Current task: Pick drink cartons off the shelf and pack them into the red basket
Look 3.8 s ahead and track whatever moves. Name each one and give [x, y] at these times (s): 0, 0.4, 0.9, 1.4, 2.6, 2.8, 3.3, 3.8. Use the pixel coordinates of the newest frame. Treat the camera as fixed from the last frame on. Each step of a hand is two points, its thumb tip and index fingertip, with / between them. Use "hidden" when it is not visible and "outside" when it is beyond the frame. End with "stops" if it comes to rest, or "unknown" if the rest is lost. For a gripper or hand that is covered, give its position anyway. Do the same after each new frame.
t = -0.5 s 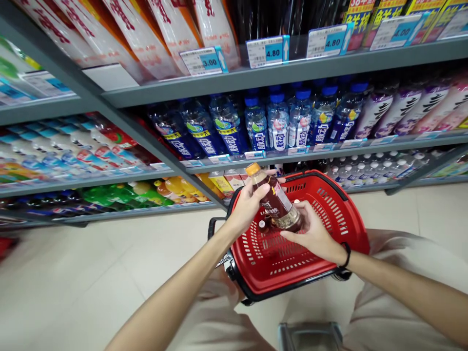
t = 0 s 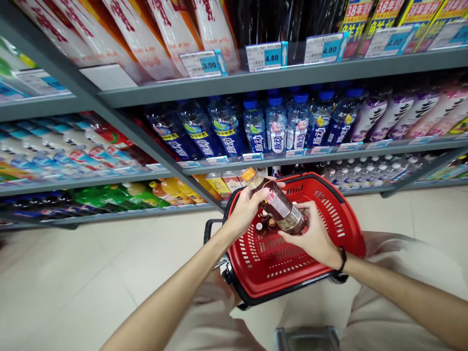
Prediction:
brown coffee bottle with orange cap: [276, 203] [275, 201] [275, 196] [281, 197] [287, 194] [290, 196] [287, 197] [291, 198]
left hand: [271, 187]/[276, 181] [270, 184]/[275, 176] [268, 183]/[268, 174] [274, 190]/[272, 172] [277, 191]/[273, 182] [280, 194]/[276, 181] stops
right hand: [279, 232]/[295, 209] [281, 238]/[289, 217] [288, 226]/[278, 215] [296, 216]/[285, 219] [301, 209]/[289, 218] [308, 205]/[290, 223] [302, 213]/[293, 219] [309, 204]/[287, 228]

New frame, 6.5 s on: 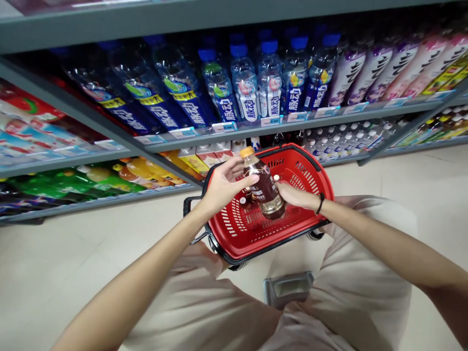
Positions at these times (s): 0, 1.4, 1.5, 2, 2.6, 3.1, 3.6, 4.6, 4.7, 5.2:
brown coffee bottle with orange cap: [263, 185] [271, 193] [273, 191] [274, 191] [274, 191] [274, 191] [274, 191] [274, 191] [274, 191] hidden
brown coffee bottle with orange cap: hidden hidden hidden hidden hidden hidden hidden [184, 91] [233, 154] [226, 165]
left hand: [260, 180]/[254, 161] [280, 191]/[276, 185] [278, 188]/[275, 183] [201, 173]/[202, 168] [210, 188]/[205, 178] stops
right hand: [265, 188]/[266, 203] [304, 190]/[305, 190] [299, 192]/[302, 190] [290, 200]/[294, 200] unknown

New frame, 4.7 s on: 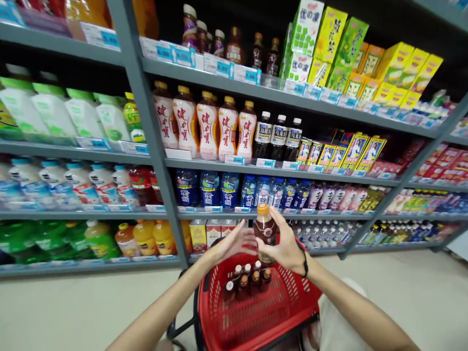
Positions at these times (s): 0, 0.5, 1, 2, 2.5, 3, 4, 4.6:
brown coffee bottle with orange cap: [265, 233] [247, 240] [248, 250] [249, 260] [252, 267] [254, 273] stops
left hand: [247, 227]/[256, 238] [259, 237]/[253, 234] [258, 246]/[249, 236] [255, 254]/[247, 241] [258, 264]/[255, 248] [262, 270]/[259, 255] stops
right hand: [260, 239]/[269, 207] [259, 252]/[262, 228] [259, 267]/[257, 258] [256, 284]/[260, 260] [260, 295]/[252, 266] [259, 304]/[253, 276] [262, 307]/[254, 276] [262, 308]/[254, 281]

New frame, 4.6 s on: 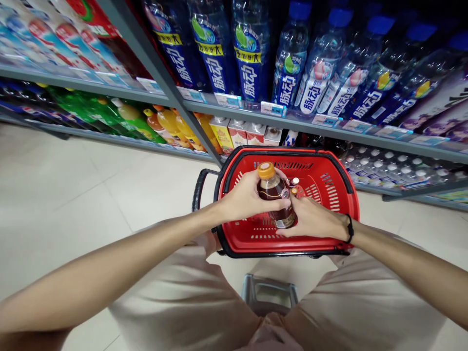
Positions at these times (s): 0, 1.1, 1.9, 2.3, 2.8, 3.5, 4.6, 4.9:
left hand: [291, 204]/[287, 184] [287, 203]/[287, 181] [292, 203]/[284, 185] [290, 200]/[282, 184] [283, 200]/[284, 181] [286, 195]/[279, 178] stops
right hand: [278, 232]/[275, 202] [278, 228]/[276, 196] [280, 233]/[275, 213] [279, 236]/[277, 220] [276, 233]/[275, 201] [276, 234]/[271, 201] [274, 235]/[272, 206] [273, 235]/[274, 204]

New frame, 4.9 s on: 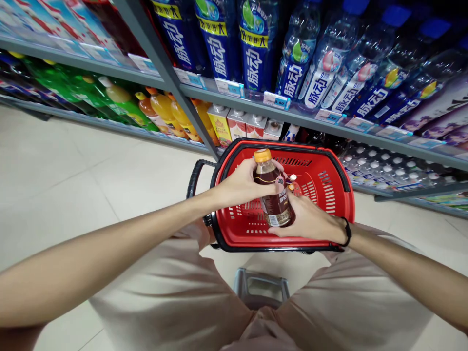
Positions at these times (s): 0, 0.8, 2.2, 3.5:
brown coffee bottle with orange cap: [273, 189] [272, 188] [269, 162] [280, 166]
left hand: [285, 189]/[283, 173] [289, 186]/[280, 173] [260, 136]/[256, 138] [261, 137]/[259, 143]
right hand: [271, 229]/[272, 199] [271, 228]/[270, 201] [286, 190]/[281, 184] [304, 170]/[285, 190]

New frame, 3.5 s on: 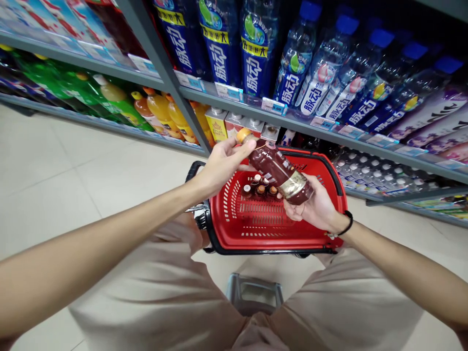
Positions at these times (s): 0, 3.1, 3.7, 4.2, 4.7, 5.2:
brown coffee bottle with orange cap: [276, 169] [292, 196] stops
left hand: [260, 140]/[257, 146] [229, 162]/[229, 167] [230, 163]/[232, 165] [228, 163]/[231, 166] [249, 155]/[247, 161] [275, 172]/[276, 137]
right hand: [300, 173]/[281, 192] [384, 138]/[376, 144] unknown

